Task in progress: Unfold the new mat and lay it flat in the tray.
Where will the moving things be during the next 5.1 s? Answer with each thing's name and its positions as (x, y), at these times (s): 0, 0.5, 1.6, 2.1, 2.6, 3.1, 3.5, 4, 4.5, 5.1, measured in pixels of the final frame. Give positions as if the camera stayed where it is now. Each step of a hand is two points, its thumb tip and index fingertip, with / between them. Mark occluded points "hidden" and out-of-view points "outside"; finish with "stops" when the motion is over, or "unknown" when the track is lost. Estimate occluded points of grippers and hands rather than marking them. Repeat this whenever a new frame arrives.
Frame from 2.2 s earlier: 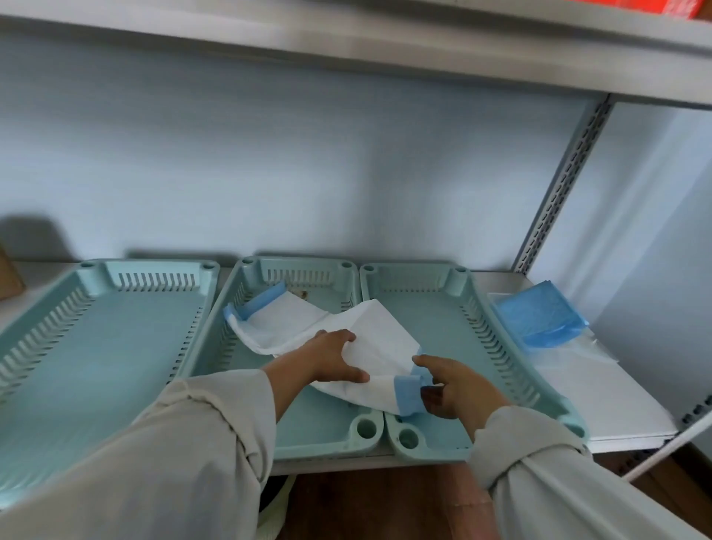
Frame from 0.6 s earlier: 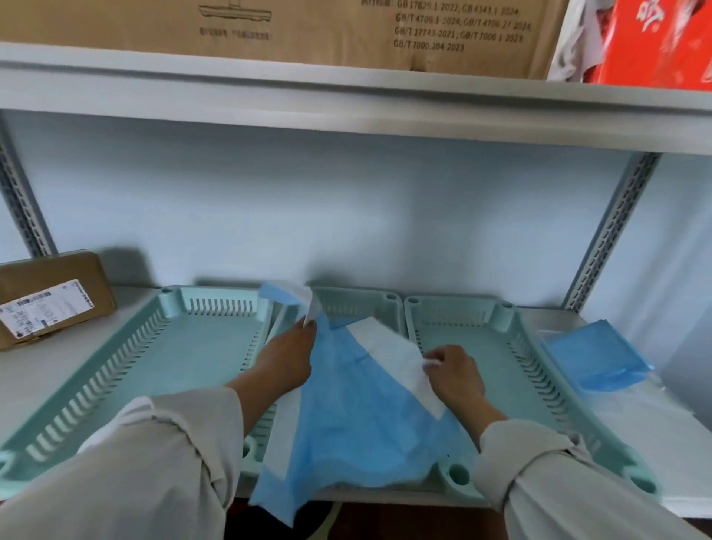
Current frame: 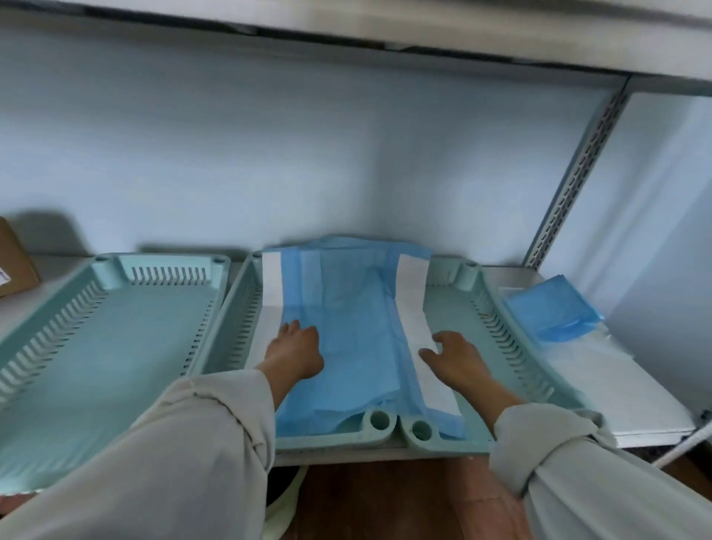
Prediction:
white and blue absorbent mat: (350, 334) (344, 336) (342, 331) (327, 329) (327, 336) (320, 340) (317, 343) (317, 329) (314, 334) (327, 332)
left hand: (311, 355)/(307, 328) (317, 384)/(322, 345) (379, 361)/(399, 342) (328, 390)/(301, 367) (302, 388)/(298, 380) (302, 393)/(282, 370) (289, 394)/(272, 385) (287, 279)/(289, 285) (303, 291)/(314, 295) (290, 304)/(324, 268)
right hand: (422, 349)/(438, 333) (401, 364)/(419, 366) (420, 328)/(424, 339) (341, 301)/(336, 303) (345, 319)/(342, 321) (341, 327)/(337, 328) (338, 330)/(335, 332) (299, 276)/(297, 287) (307, 282)/(303, 290) (358, 311)/(333, 307)

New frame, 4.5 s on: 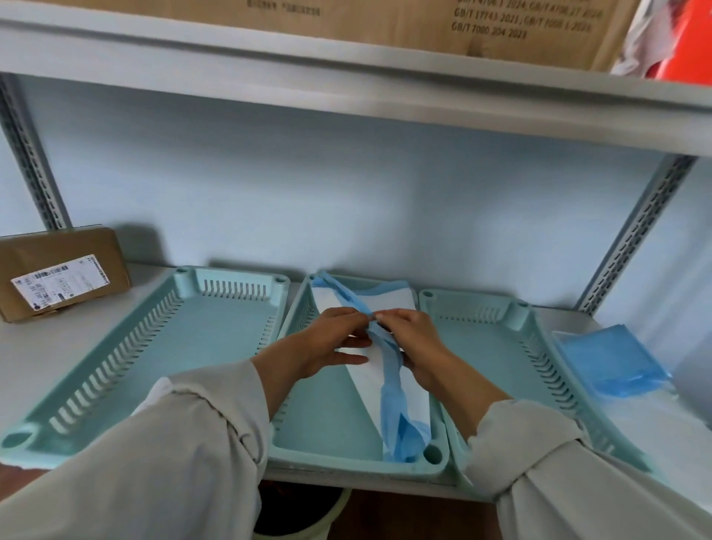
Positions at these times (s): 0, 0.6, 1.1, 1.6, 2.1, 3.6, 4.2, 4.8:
white and blue absorbent mat: (378, 362) (389, 361) (407, 327) (397, 321) (432, 337) (443, 309) (445, 398) (443, 390)
left hand: (372, 320)/(381, 325) (355, 331)/(389, 300) (382, 281)/(381, 264) (408, 268)/(405, 252) (396, 280)/(417, 254) (410, 261)/(360, 272) (372, 353)/(363, 363) (380, 378)/(362, 352)
right hand: (375, 313)/(370, 319) (421, 344)/(397, 338) (495, 270)/(473, 254) (423, 279)/(422, 251) (473, 301)/(471, 289) (516, 247)/(499, 247) (515, 370)/(528, 360) (512, 395)/(520, 389)

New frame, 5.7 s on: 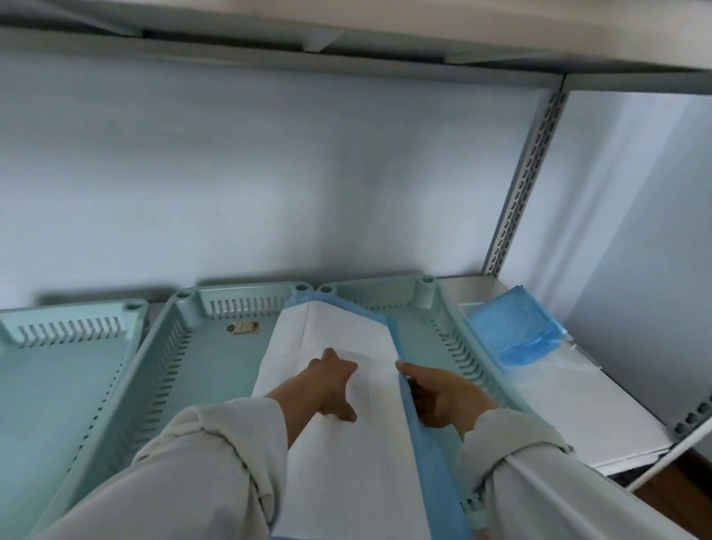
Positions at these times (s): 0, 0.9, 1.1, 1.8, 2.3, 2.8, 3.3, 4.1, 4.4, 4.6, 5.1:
white and blue absorbent mat: (350, 412) (350, 411) (349, 410) (337, 419) (376, 376) (421, 381) (428, 391) (424, 391) (417, 393) (415, 394) (402, 389)
left hand: (357, 412)/(356, 358) (358, 395)/(361, 363) (342, 378)/(351, 352) (248, 431)/(234, 407) (307, 365)/(300, 323) (366, 392)/(363, 370) (386, 426)/(388, 378) (373, 453)/(371, 416) (374, 463)/(371, 420) (378, 401)/(391, 375) (372, 366)/(360, 331)
right hand: (389, 371)/(393, 388) (405, 362)/(410, 345) (414, 374)/(419, 365) (434, 438)/(448, 425) (462, 334)/(460, 297) (496, 377)/(490, 352) (494, 391)/(486, 370) (492, 445)/(486, 422) (485, 440)/(479, 414) (420, 405)/(419, 372) (407, 371)/(414, 341)

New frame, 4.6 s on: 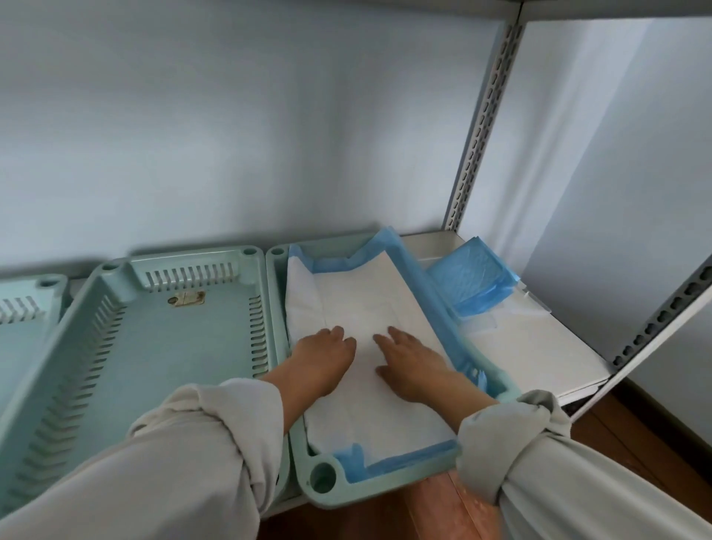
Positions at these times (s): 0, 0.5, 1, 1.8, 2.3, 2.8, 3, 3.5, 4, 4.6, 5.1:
white and blue absorbent mat: (373, 351) (362, 339) (360, 327) (363, 327) (366, 335) (370, 367) (370, 374) (366, 370) (375, 378) (375, 378) (365, 337)
mint green plastic tray: (376, 359) (376, 359) (376, 359) (376, 359) (376, 359) (376, 359) (376, 359) (376, 359) (376, 359) (371, 334) (379, 340)
left hand: (335, 361)/(348, 334) (329, 327)/(316, 292) (324, 310)/(296, 288) (339, 300)/(317, 274) (351, 331)/(332, 295) (344, 423)/(349, 387) (327, 428)/(328, 424) (381, 449)/(378, 432) (417, 521)/(402, 470) (391, 451)/(390, 427) (364, 419)/(335, 413)
right hand: (378, 361)/(377, 329) (365, 329)/(372, 298) (368, 306)/(384, 283) (355, 292)/(367, 268) (371, 310)/(381, 287) (431, 409)/(425, 377) (450, 404)/(441, 388) (467, 400)/(458, 389) (423, 483)/(425, 442) (431, 443)/(422, 410) (437, 395)/(433, 382)

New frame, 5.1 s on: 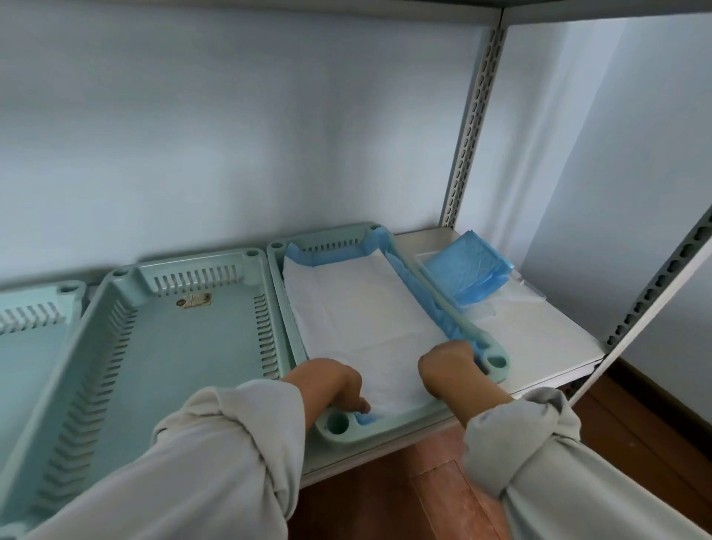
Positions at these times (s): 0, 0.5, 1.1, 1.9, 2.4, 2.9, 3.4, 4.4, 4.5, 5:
white and blue absorbent mat: (467, 266) (467, 266) (467, 266) (467, 266) (457, 265) (454, 263) (455, 231) (227, 281) (229, 310) (218, 333)
left hand: (370, 403)/(342, 400) (335, 400)/(344, 339) (363, 398)/(353, 334) (414, 304)/(405, 276) (429, 267)/(438, 245) (412, 270)/(419, 245) (403, 261)/(407, 231) (199, 321)/(176, 262) (189, 328)/(172, 279) (139, 347)/(152, 298)
right hand: (439, 379)/(435, 369) (414, 406)/(400, 333) (407, 391)/(404, 329) (425, 283)/(431, 267) (473, 261)/(481, 243) (487, 253)/(478, 241) (487, 228)/(484, 221) (263, 264)/(261, 258) (260, 290)/(256, 287) (247, 312)/(249, 303)

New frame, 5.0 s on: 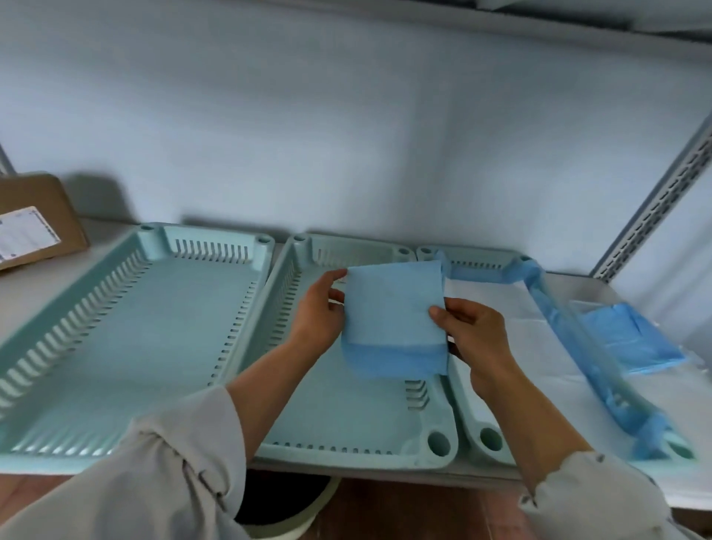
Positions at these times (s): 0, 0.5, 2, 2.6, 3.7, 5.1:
white and blue absorbent mat: (395, 318) (405, 318) (343, 311) (361, 317) (363, 326) (369, 322)
left hand: (331, 309)/(348, 271) (357, 305)/(360, 267) (337, 266)/(339, 264) (378, 303)/(383, 288) (382, 322)/(384, 311) (305, 311)/(282, 268)
right hand: (431, 309)/(431, 301) (440, 303)/(434, 306) (381, 343)/(387, 313) (355, 312)/(355, 299) (383, 313)/(361, 317) (447, 333)/(451, 320)

